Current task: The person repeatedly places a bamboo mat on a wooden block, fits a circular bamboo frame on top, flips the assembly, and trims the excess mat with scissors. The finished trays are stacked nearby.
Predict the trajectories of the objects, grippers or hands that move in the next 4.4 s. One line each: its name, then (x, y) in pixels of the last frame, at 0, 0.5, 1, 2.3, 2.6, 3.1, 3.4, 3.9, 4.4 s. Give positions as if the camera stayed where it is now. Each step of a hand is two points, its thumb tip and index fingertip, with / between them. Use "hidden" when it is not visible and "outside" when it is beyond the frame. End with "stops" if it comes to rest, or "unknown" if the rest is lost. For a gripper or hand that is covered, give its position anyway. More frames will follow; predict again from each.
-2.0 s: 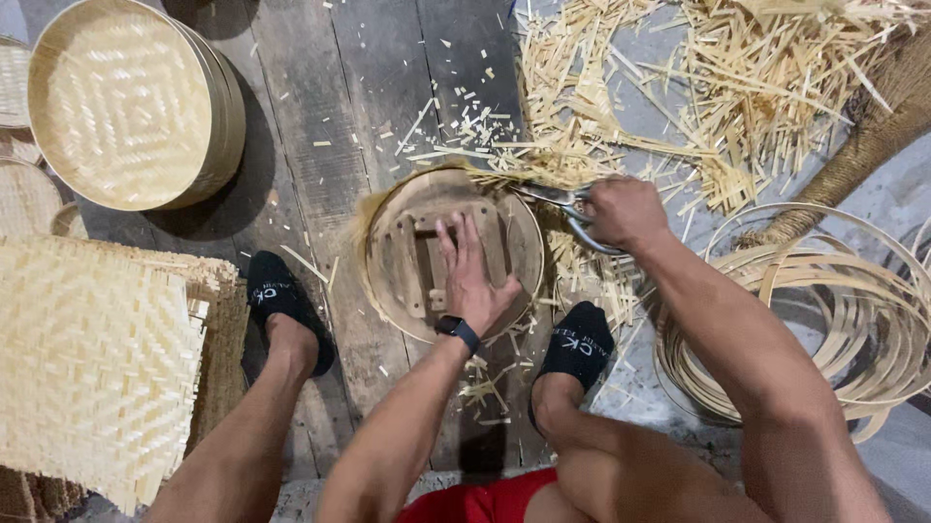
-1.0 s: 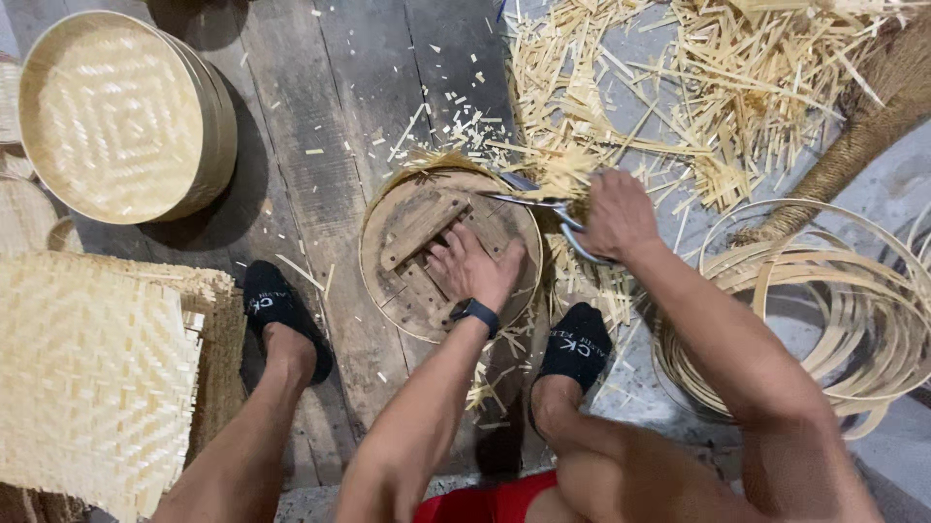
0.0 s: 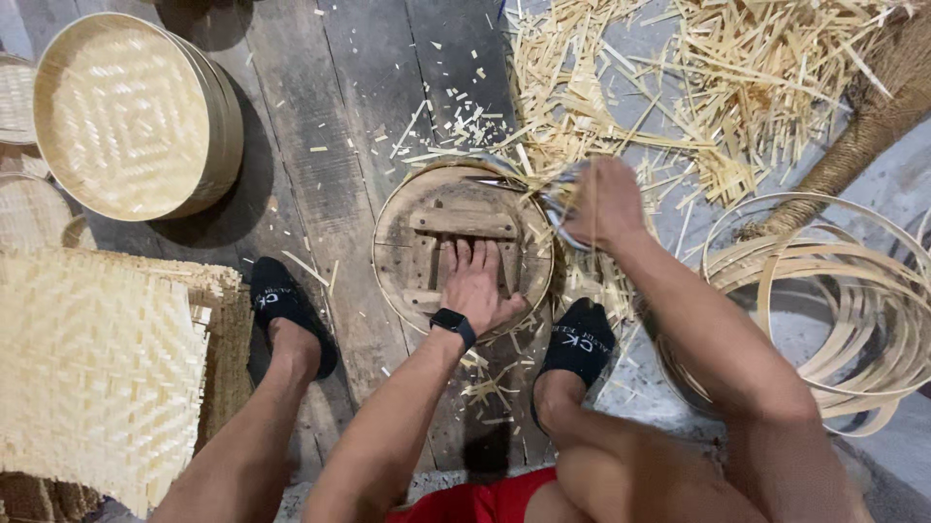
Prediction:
large metal scissors: (545, 193) (539, 193) (546, 198) (639, 151) stops
round wooden block: (463, 250) (466, 256) (466, 260) (457, 251) (457, 251) (457, 251) (455, 230) (439, 221) (532, 254)
round woven bamboo tray: (463, 250) (464, 256) (463, 263) (463, 266) (464, 259) (472, 218) (470, 219) (427, 187) (341, 152)
left hand: (519, 300)/(488, 241) (492, 322)/(491, 261) (469, 345)/(493, 280) (383, 236)/(381, 243) (384, 255)/(374, 256) (444, 303)/(449, 307) (456, 310)/(452, 314) (412, 280)/(382, 256) (195, 176)/(234, 211)
right hand: (572, 208)/(588, 181) (564, 208)/(590, 191) (568, 212)/(581, 191) (541, 322)/(551, 320) (589, 257)/(593, 250) (552, 252)/(559, 250) (551, 254)/(556, 259) (478, 208)/(454, 188) (614, 229)/(565, 221)

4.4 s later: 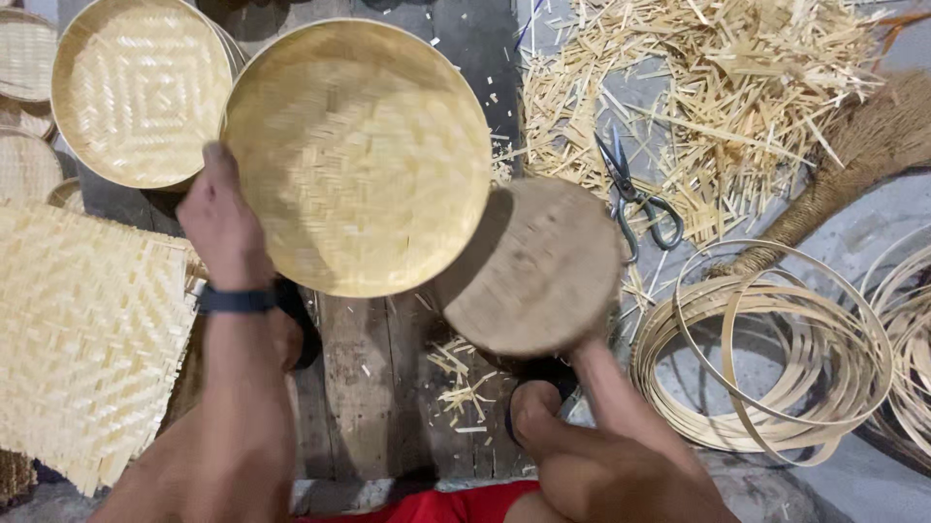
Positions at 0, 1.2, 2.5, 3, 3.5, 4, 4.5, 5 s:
round wooden block: (529, 267) (426, 214) (426, 214) (426, 214) (426, 214) (426, 214) hidden hidden
round woven bamboo tray: (356, 157) (134, 64) (126, 94) stops
woven bamboo mat: (80, 334) (80, 334) (18, 306) (450, 214) (456, 226) (522, 244) (451, 225) (429, 231)
circular bamboo hoop: (783, 331) (783, 331) (783, 331) (783, 331) (783, 331) (783, 331) (783, 331) (784, 372)
left hand: (216, 158)/(245, 197) (229, 151)/(221, 127) (122, 327)/(127, 319) (450, 330)/(464, 295) (370, 243)/(357, 242) (477, 318)/(478, 317) (372, 241)/(356, 233) (355, 245)/(335, 245)
right hand: (599, 259)/(553, 249) (538, 305)/(534, 309) (530, 293)/(535, 302) (582, 238)/(560, 243) (534, 253)/(566, 221) (466, 281)/(467, 231) (461, 287)/(461, 236) (706, 390)/(723, 381)

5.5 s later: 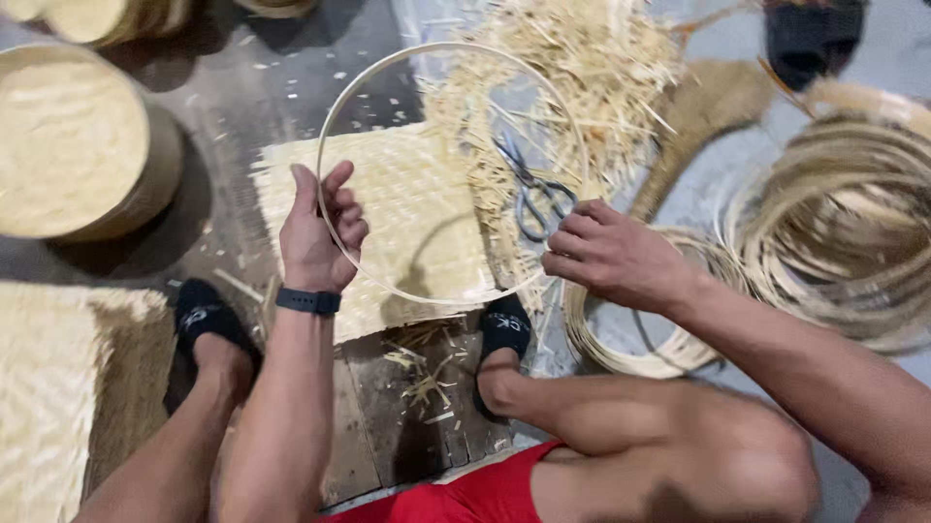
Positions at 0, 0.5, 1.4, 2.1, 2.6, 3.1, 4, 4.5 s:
circular bamboo hoop: (452, 173) (361, 200) (370, 219) (369, 221) (376, 231) (380, 212) (381, 231) (374, 223)
left hand: (293, 171)/(343, 181) (240, 212)/(277, 223) (296, 248)/(285, 241) (307, 241)/(301, 238) (330, 190)/(316, 174) (362, 154)/(364, 151) (369, 163)/(373, 173) (286, 217)/(291, 242)
right hand: (579, 270)/(556, 259) (496, 124)/(472, 147) (462, 206)/(462, 195) (460, 202)/(464, 197) (405, 261)/(419, 210) (357, 277)/(356, 239) (425, 165)/(431, 191) (287, 187)/(345, 204)

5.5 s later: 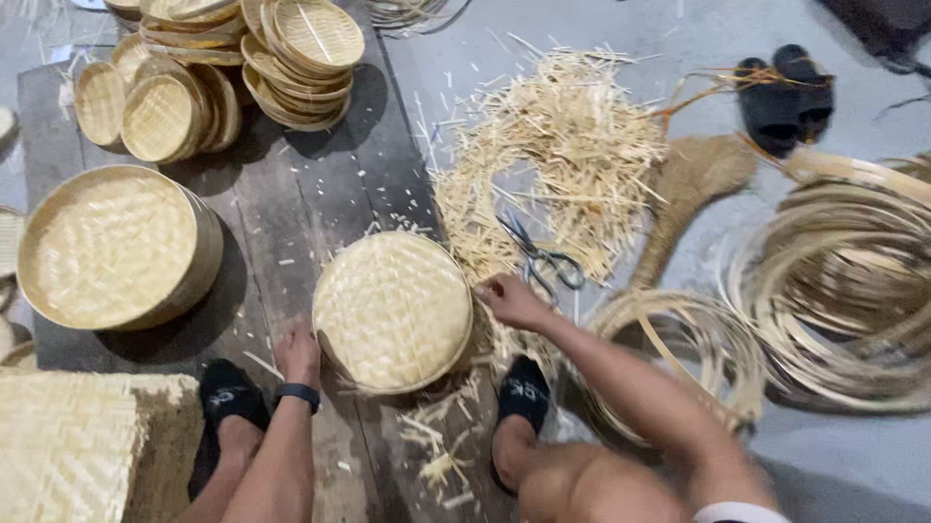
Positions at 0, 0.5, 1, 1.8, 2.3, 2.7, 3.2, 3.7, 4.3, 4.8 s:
large metal scissors: (534, 254) (534, 254) (534, 254) (533, 261) (544, 347) (557, 243) (505, 312) (504, 294) (467, 282) (470, 287)
round wooden block: hidden (388, 301) (410, 325) (416, 348) (399, 335) (398, 333) (412, 325) (410, 328) (406, 336) (405, 336)
woven bamboo mat: (393, 311) (389, 307) (409, 322) (416, 343) (400, 331) (399, 329) (412, 321) (410, 324) (406, 333) (406, 333)
circular bamboo hoop: (393, 312) (388, 309) (410, 325) (416, 348) (399, 335) (398, 333) (412, 325) (410, 328) (406, 336) (405, 336)
left hand: (299, 313)/(304, 321) (279, 308)/(277, 299) (417, 335)/(356, 336) (456, 315)/(387, 310) (451, 342)/(407, 304) (449, 341)/(409, 296) (458, 345)/(433, 293) (450, 365)/(441, 305) (430, 382)/(440, 330) (466, 349)/(416, 313)
right hand: (469, 286)/(480, 290) (496, 238)/(469, 244) (424, 307)/(412, 268) (538, 296)/(559, 264) (555, 361)/(553, 355) (546, 268)/(561, 288) (523, 332)/(538, 326) (513, 302)/(524, 292) (492, 292)/(500, 278) (491, 296)/(498, 276)

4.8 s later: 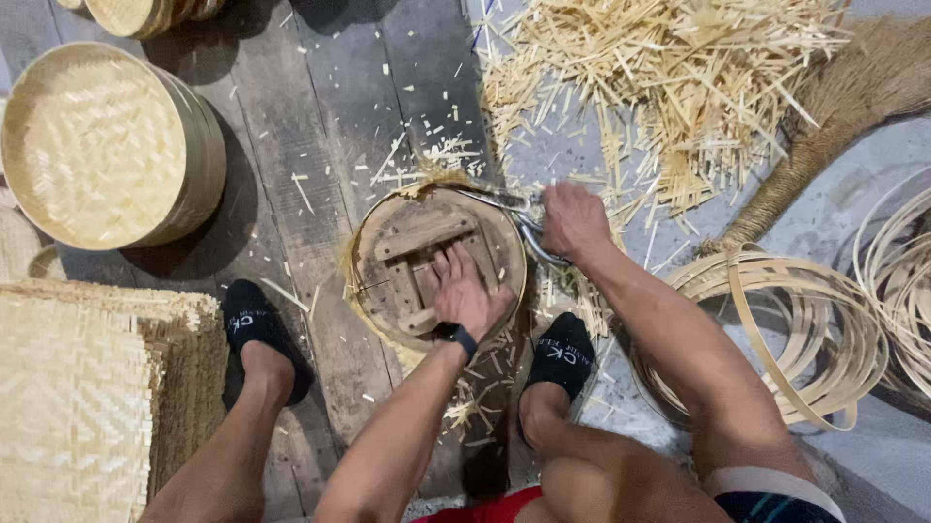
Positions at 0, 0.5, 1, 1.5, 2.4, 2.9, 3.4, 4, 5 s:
large metal scissors: (521, 214) (532, 219) (548, 227) (547, 227) (549, 233) (542, 233) (545, 225) (508, 212) (548, 237)
round wooden block: (439, 269) (442, 277) (442, 277) (433, 278) (438, 278) (437, 277) (440, 277) (444, 279) (442, 289)
woven bamboo mat: (439, 269) (442, 277) (442, 277) (433, 278) (438, 278) (437, 277) (440, 277) (444, 279) (442, 289)
circular bamboo hoop: (439, 269) (442, 277) (442, 277) (433, 278) (438, 278) (437, 277) (440, 277) (444, 279) (442, 289)
left hand: (508, 290)/(453, 241) (497, 325)/(464, 262) (483, 346)/(472, 277) (491, 288)/(432, 237) (473, 333)/(470, 259) (481, 279)/(426, 256) (492, 304)/(455, 259) (481, 328)/(463, 267) (433, 355)/(468, 301)
right hand: (545, 226)/(557, 202) (549, 220)/(563, 211) (562, 233)/(567, 220) (563, 247)/(574, 229) (552, 241)/(569, 224) (554, 242)/(589, 248) (557, 235)/(577, 233) (539, 230)/(557, 216) (545, 221)/(546, 209)

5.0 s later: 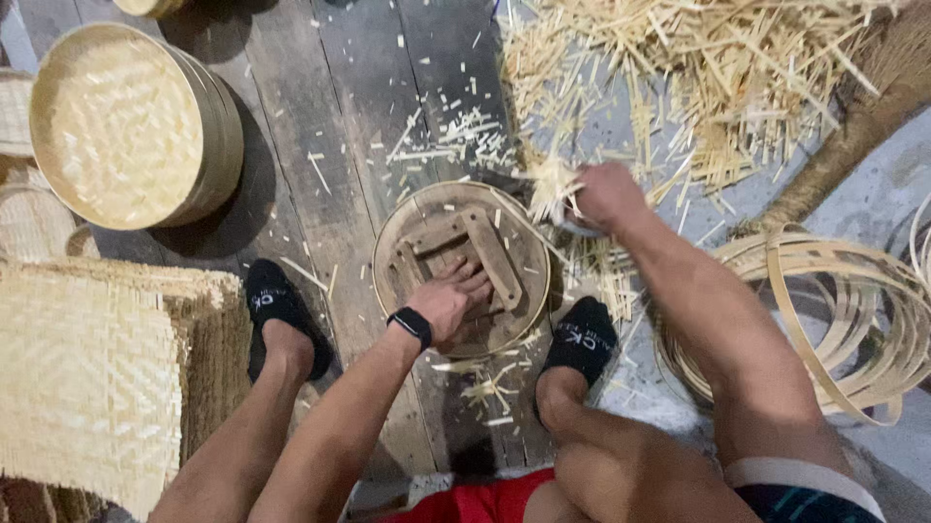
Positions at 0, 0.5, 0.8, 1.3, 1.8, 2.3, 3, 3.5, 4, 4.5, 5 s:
large metal scissors: (573, 215) (650, 167) stops
round wooden block: (461, 269) (466, 272) (466, 272) (466, 272) (466, 272) (466, 226) (438, 205) (559, 263) (509, 215) stops
woven bamboo mat: (461, 269) (466, 272) (466, 272) (466, 272) (466, 272) (463, 228) (408, 215) (417, 176) (407, 228) (425, 207) (45, 97)
circular bamboo hoop: (461, 269) (466, 272) (466, 272) (466, 272) (466, 272) (463, 228) (408, 215) (417, 176) (407, 228) (425, 207) (45, 97)
left hand: (452, 334)/(488, 280) (496, 194)/(492, 189) (507, 205)/(491, 201) (404, 210)/(394, 212) (383, 265)/(379, 269) (442, 307)/(435, 305) (408, 287)/(377, 288) (348, 213)/(351, 198) (287, 175)/(310, 201) (490, 307)/(505, 267) (190, 172)/(189, 143)
right hand: (570, 197)/(572, 185) (620, 229)/(622, 226) (537, 267)/(543, 271) (592, 218)/(604, 205) (540, 292)/(544, 272) (549, 261)/(551, 259) (483, 236)/(478, 203) (644, 231)/(581, 224) (541, 271)/(526, 276) (545, 300)/(557, 308) (550, 292)/(549, 294)

